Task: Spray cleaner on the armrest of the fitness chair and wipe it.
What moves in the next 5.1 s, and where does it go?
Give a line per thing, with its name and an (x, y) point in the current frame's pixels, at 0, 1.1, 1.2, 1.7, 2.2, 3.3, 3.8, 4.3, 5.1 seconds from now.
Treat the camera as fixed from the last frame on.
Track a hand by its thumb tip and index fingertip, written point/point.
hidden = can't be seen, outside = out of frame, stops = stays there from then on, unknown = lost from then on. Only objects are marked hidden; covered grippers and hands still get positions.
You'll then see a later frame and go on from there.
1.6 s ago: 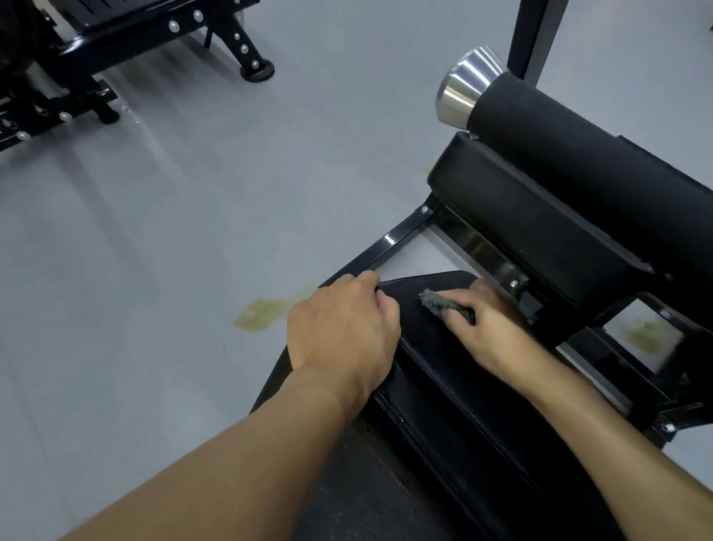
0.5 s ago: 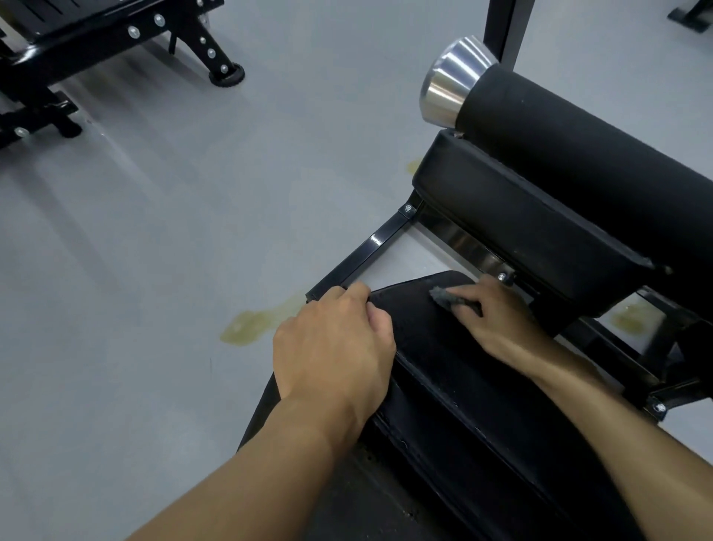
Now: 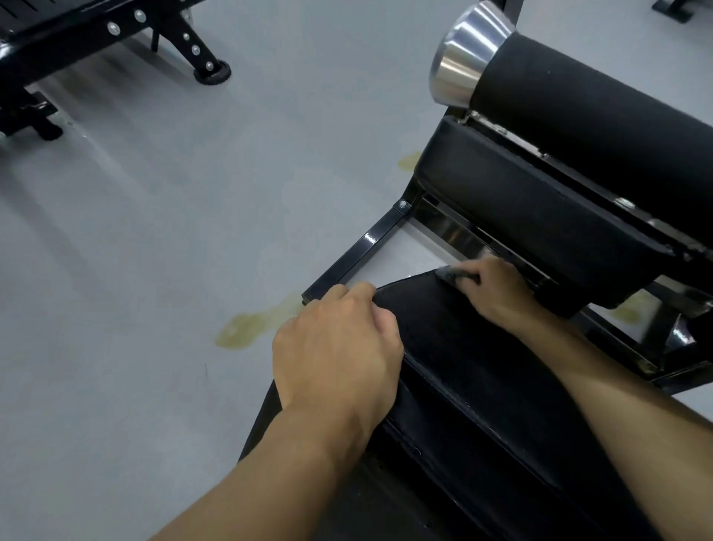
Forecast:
small gray cloth: (449, 273) (465, 268) (464, 262) (471, 278) (472, 289) (465, 307) (440, 288) (445, 326) (450, 369)
left hand: (363, 296)/(372, 299) (364, 304)/(378, 283) (366, 305)/(378, 283) (362, 306)/(375, 287) (361, 304)/(375, 283) (356, 302)/(372, 285) (356, 305)/(372, 287) (354, 303)/(370, 287) (349, 306)/(369, 294)
right hand: (454, 274)/(446, 271) (471, 269)/(467, 269) (464, 261)/(463, 264) (476, 284)/(466, 276) (478, 292)/(470, 288) (471, 310)/(455, 301) (447, 291)/(429, 284) (453, 333)/(433, 325) (463, 372)/(434, 365)

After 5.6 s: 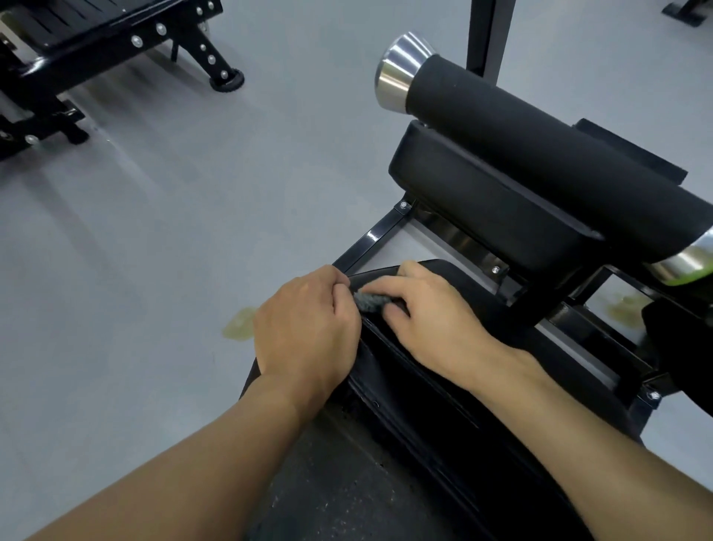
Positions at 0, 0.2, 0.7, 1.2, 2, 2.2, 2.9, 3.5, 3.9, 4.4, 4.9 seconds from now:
small gray cloth: (371, 301) (391, 336) (396, 303) (435, 348) (453, 345) (431, 302) (445, 295) (471, 322) (474, 311) (465, 273) (482, 285)
left hand: (327, 280)/(346, 280) (324, 280)/(345, 283) (327, 285)/(345, 292) (397, 336)/(390, 336) (406, 347)/(401, 350) (407, 348)/(401, 352) (405, 348)/(399, 356) (403, 350)/(398, 358) stops
right hand: (381, 298)/(352, 283) (396, 341)/(358, 319) (408, 300)/(380, 285) (443, 347)/(419, 325) (458, 347)/(437, 333) (441, 304)/(421, 294) (454, 298)/(430, 288) (482, 326)/(466, 317) (483, 315)/(468, 308) (468, 279)/(459, 273) (492, 293)/(475, 286)

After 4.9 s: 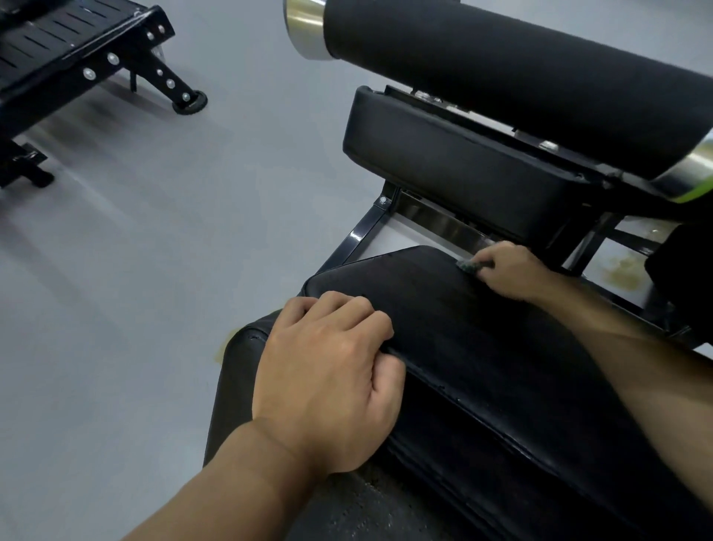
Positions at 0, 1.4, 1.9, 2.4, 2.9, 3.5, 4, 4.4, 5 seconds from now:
small gray cloth: (470, 265) (463, 285) (482, 321) (451, 296) (469, 341) (427, 314) (457, 385) (497, 405) (472, 351)
left hand: (380, 349)/(381, 356) (376, 352)/(382, 351) (375, 352)/(381, 351) (375, 354)/(381, 351) (375, 354)/(378, 352) (371, 352)/(377, 351) (389, 367)/(402, 309) (441, 387)/(434, 340) (453, 385)/(440, 375)
right hand: (482, 272)/(463, 269) (476, 284)/(456, 281) (499, 317)/(475, 309) (467, 295)/(442, 288) (483, 346)/(456, 335) (440, 310)/(409, 304) (472, 379)/(429, 360) (511, 403)/(468, 389) (489, 353)/(458, 337)

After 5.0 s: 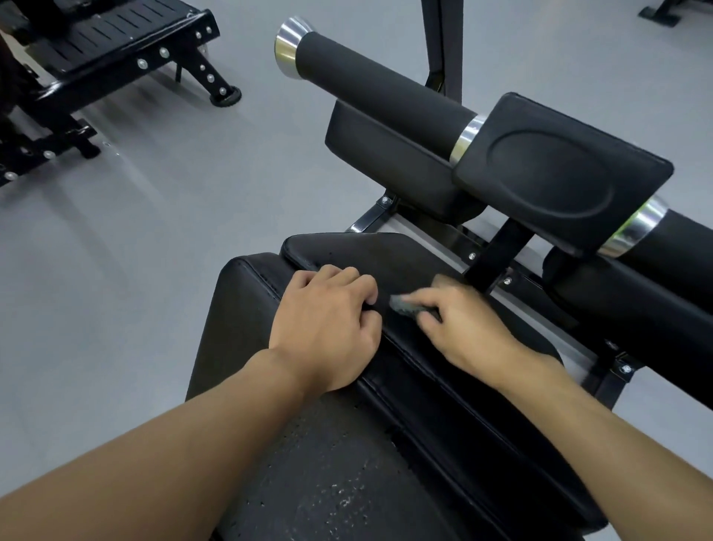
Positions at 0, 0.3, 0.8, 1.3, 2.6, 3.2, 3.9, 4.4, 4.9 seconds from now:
small gray cloth: (405, 305) (405, 292) (427, 304) (444, 314) (444, 262) (470, 289) (475, 301) (460, 287) (453, 294)
left hand: (369, 307)/(371, 310) (368, 305)/(369, 309) (373, 302)/(383, 297) (372, 299)/(381, 299) (366, 303)/(373, 311) (364, 303)/(374, 310) (363, 298)/(376, 302) stops
right hand: (417, 307)/(398, 294) (412, 291)/(393, 283) (437, 305)/(423, 297) (453, 314)/(438, 306) (447, 261)/(436, 260) (478, 291)/(467, 285) (486, 308)/(473, 300) (467, 287)/(451, 281) (463, 295)/(448, 288)

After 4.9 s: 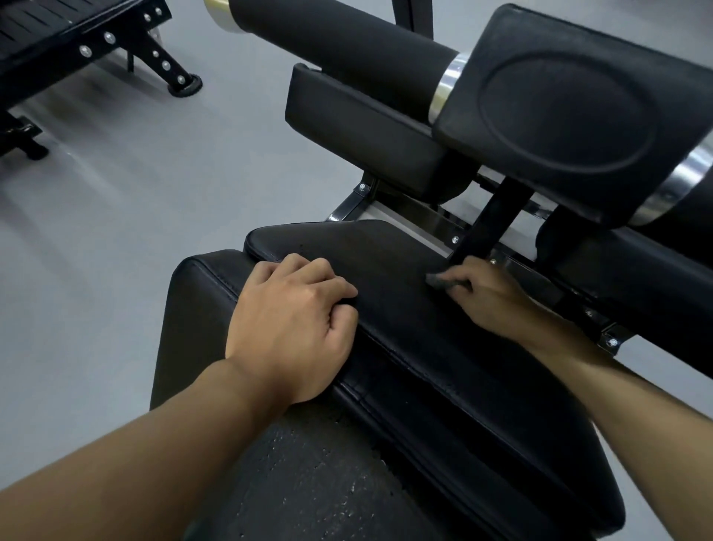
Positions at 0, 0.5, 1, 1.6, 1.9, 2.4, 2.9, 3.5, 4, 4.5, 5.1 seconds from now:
small gray cloth: (439, 281) (448, 306) (420, 281) (444, 334) (432, 335) (406, 332) (420, 321) (442, 318) (440, 290) (469, 302) (453, 261)
left hand: (340, 295)/(354, 299) (336, 293)/(350, 300) (337, 293)/(352, 299) (342, 297)/(348, 307) (378, 345)/(361, 313) (375, 329)/(366, 311) (384, 327)/(376, 308) (387, 326)/(389, 293) (388, 324)/(390, 295) (384, 322)/(385, 305) (379, 323)/(383, 314)
right hand: (449, 282)/(433, 275) (456, 304)/(436, 297) (430, 279)/(409, 274) (452, 338)/(428, 331) (443, 334)/(416, 322) (417, 324)/(382, 317) (431, 327)/(412, 314) (450, 321)/(437, 316) (451, 292)/(439, 291) (473, 309)/(464, 306) (462, 265)/(454, 264)

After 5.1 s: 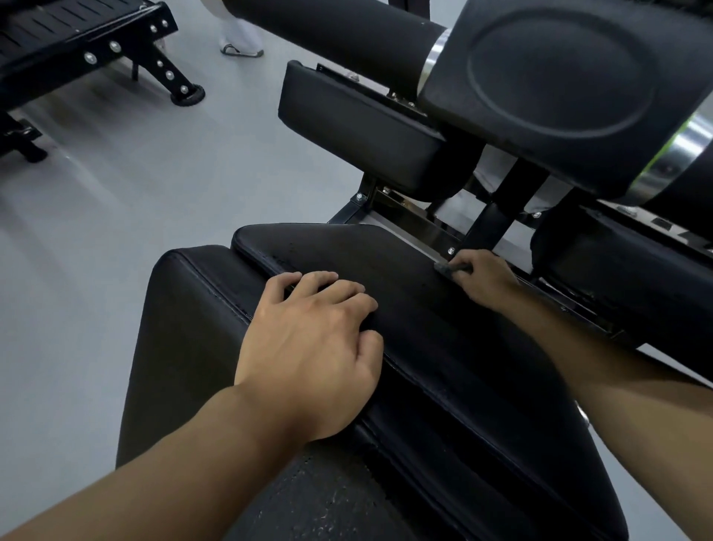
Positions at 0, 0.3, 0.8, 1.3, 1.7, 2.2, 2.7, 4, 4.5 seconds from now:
small gray cloth: (448, 268) (456, 267) (462, 284) (474, 311) (469, 314) (449, 305) (469, 356) (455, 369) (512, 418)
left hand: (367, 321)/(373, 315) (363, 321)/(371, 318) (366, 320)/(375, 311) (368, 319)/(376, 307) (368, 319)/(377, 305) (368, 317)/(377, 304) (365, 318)/(373, 308) (405, 355)/(405, 337) (432, 370)/(431, 345)
right hand: (456, 272)/(448, 270) (460, 270)/(456, 269) (470, 289)/(464, 285) (483, 319)/(474, 314) (474, 319)/(464, 317) (459, 308)/(445, 306) (482, 361)/(464, 356) (477, 374)/(450, 366) (527, 432)/(502, 425)

